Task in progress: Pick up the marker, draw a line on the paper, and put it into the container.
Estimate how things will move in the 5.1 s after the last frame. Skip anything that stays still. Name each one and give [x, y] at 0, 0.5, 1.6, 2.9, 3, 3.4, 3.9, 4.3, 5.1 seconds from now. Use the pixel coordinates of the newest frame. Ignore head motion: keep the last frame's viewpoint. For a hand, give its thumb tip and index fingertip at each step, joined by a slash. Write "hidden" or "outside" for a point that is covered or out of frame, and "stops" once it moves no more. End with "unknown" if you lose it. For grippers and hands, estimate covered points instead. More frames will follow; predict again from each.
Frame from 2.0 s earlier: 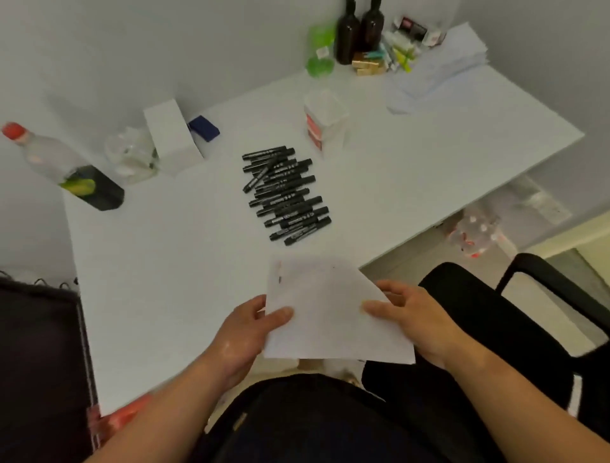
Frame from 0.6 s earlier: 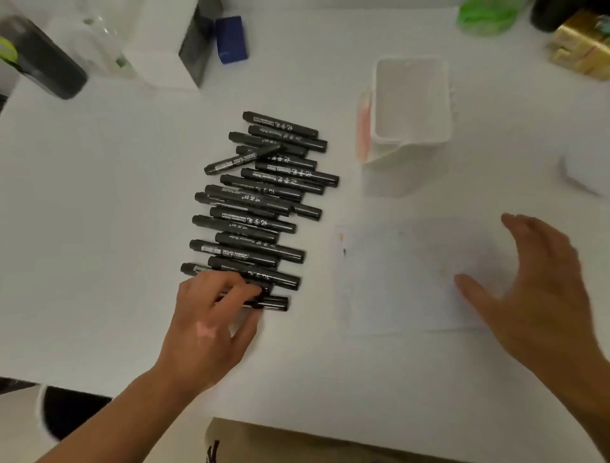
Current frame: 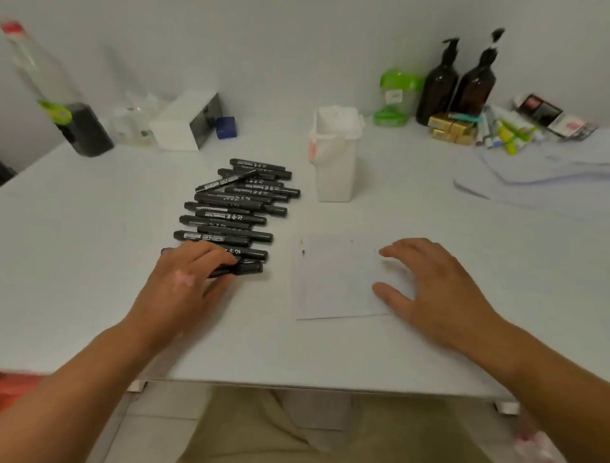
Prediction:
black permanent marker: [227, 269] [322, 239] [364, 221] [383, 221] [380, 223] [372, 227] [378, 225] [382, 225] [397, 208]
left hand: [233, 272]/[234, 264] [311, 233]/[305, 213] [352, 215]/[345, 225] [339, 255]/[332, 223] [339, 257]/[331, 224] [339, 261]/[334, 225] [338, 262]/[333, 227] [339, 262]/[334, 227] [329, 228]/[332, 205]
right hand: [377, 286]/[379, 256] [338, 270]/[345, 248] [351, 210]/[354, 213] [351, 218]/[351, 214] [346, 219]/[348, 215] [343, 223]/[342, 219] [348, 223]/[348, 220] [352, 224]/[353, 222] [382, 200]/[382, 204]

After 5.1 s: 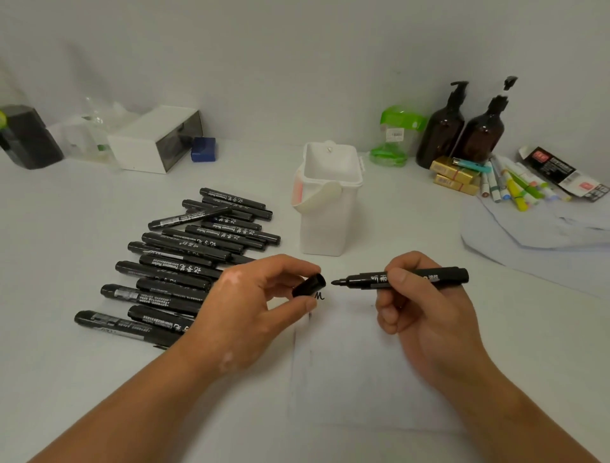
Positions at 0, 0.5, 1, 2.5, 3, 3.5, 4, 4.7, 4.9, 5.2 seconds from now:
black permanent marker: [400, 279] [369, 283] [363, 289] [344, 178] [325, 159] [316, 175] stops
black permanent marker: [162, 319] [162, 319] [162, 319] [162, 319] [162, 319] [162, 319] [162, 319] [198, 325] [213, 326] [275, 309]
left hand: [311, 304]/[318, 274] [311, 290]/[326, 275] [315, 284]/[319, 295] [292, 270]/[297, 251] [279, 256]/[283, 250] [280, 257]/[286, 251] [277, 261]/[284, 256] [187, 354]/[202, 326] [214, 349]/[229, 324] [289, 318]/[296, 304]
right hand: [386, 277]/[386, 285] [371, 288]/[362, 275] [352, 295]/[347, 273] [376, 134]/[374, 132] [324, 131]/[321, 140] [286, 184]/[311, 185] [360, 229]/[365, 236] [354, 328]/[357, 335] stops

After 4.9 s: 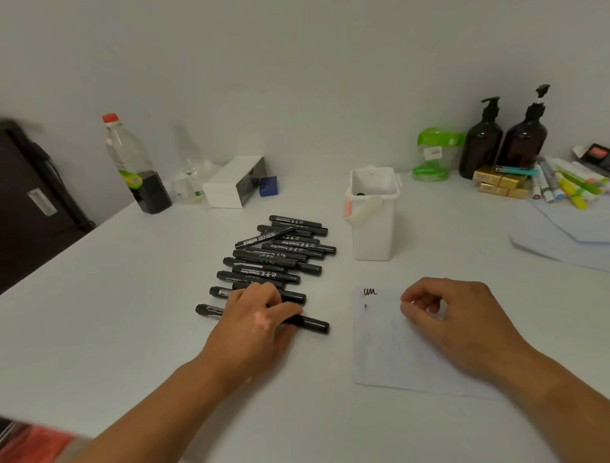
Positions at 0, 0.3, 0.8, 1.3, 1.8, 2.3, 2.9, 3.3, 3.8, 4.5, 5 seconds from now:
black permanent marker: [288, 318] [337, 298] [397, 271] [408, 280] [418, 284] [451, 283] [436, 280] [427, 285] [429, 286] [434, 284] [453, 271]
left hand: [291, 331]/[301, 311] [348, 299]/[352, 289] [378, 269]/[377, 250] [395, 290]/[400, 288] [413, 291]/[407, 303] [383, 310]/[372, 278] [391, 322]/[383, 286] [390, 322]/[382, 292] [390, 323]/[382, 293] [391, 324]/[381, 294] [381, 302]/[378, 276]
right hand: [403, 311]/[406, 314] [404, 309]/[405, 311] [410, 285]/[416, 272] [407, 288]/[403, 276] [402, 285]/[403, 291] [437, 281]/[445, 289] [405, 287]/[406, 285] [399, 291]/[399, 286] [400, 293]/[401, 291] [404, 293]/[406, 292] [419, 273]/[424, 275]

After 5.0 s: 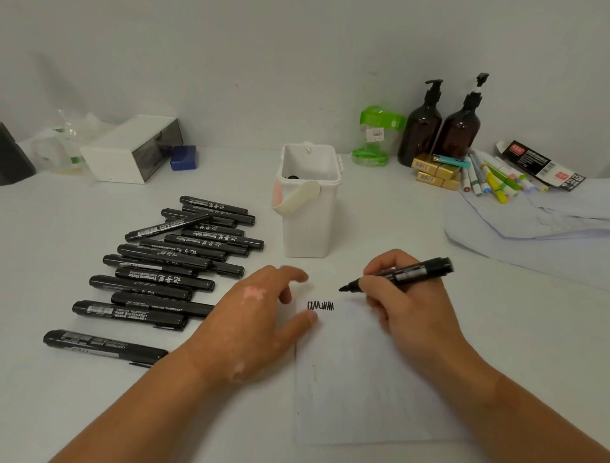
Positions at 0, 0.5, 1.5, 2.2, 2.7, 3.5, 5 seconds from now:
black permanent marker: [397, 276] [407, 262] [345, 286] [344, 288] [316, 279] [341, 207] [308, 177]
left hand: [314, 315]/[312, 281] [303, 295]/[306, 265] [308, 288]/[313, 286] [309, 291]/[311, 291] [312, 274]/[325, 264] [293, 265]/[320, 264] [294, 275]/[296, 278]
right hand: [360, 279]/[365, 281] [403, 255]/[395, 259] [353, 289]/[360, 290] [352, 293]/[358, 295] [328, 300]/[324, 294] [356, 170]/[352, 160] [350, 210]/[362, 233]

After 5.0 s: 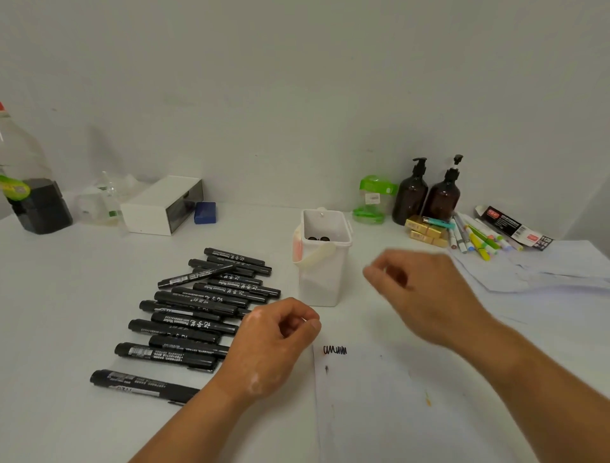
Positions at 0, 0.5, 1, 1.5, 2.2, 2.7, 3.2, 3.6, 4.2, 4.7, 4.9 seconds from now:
black permanent marker: [146, 387] [146, 387] [153, 401] [292, 352] [359, 342] [375, 343] [379, 347] [434, 318] [391, 340] [378, 343] [379, 346]
left hand: [316, 321]/[318, 324] [252, 345]/[263, 341] [168, 410]/[184, 390] [287, 337]/[292, 333] [344, 350]/[350, 337] [363, 355]/[353, 365] [371, 355]/[360, 367] [367, 380]/[349, 333] [351, 391]/[336, 344] stops
right hand: [363, 269]/[373, 286] [368, 352]/[369, 358] [364, 364]/[366, 374] [360, 366]/[364, 372] [373, 348]/[370, 336] [358, 349]/[354, 350] [365, 354]/[366, 356] [411, 314]/[423, 321] [360, 349]/[358, 346] [349, 351]/[348, 347] [350, 354]/[348, 352]

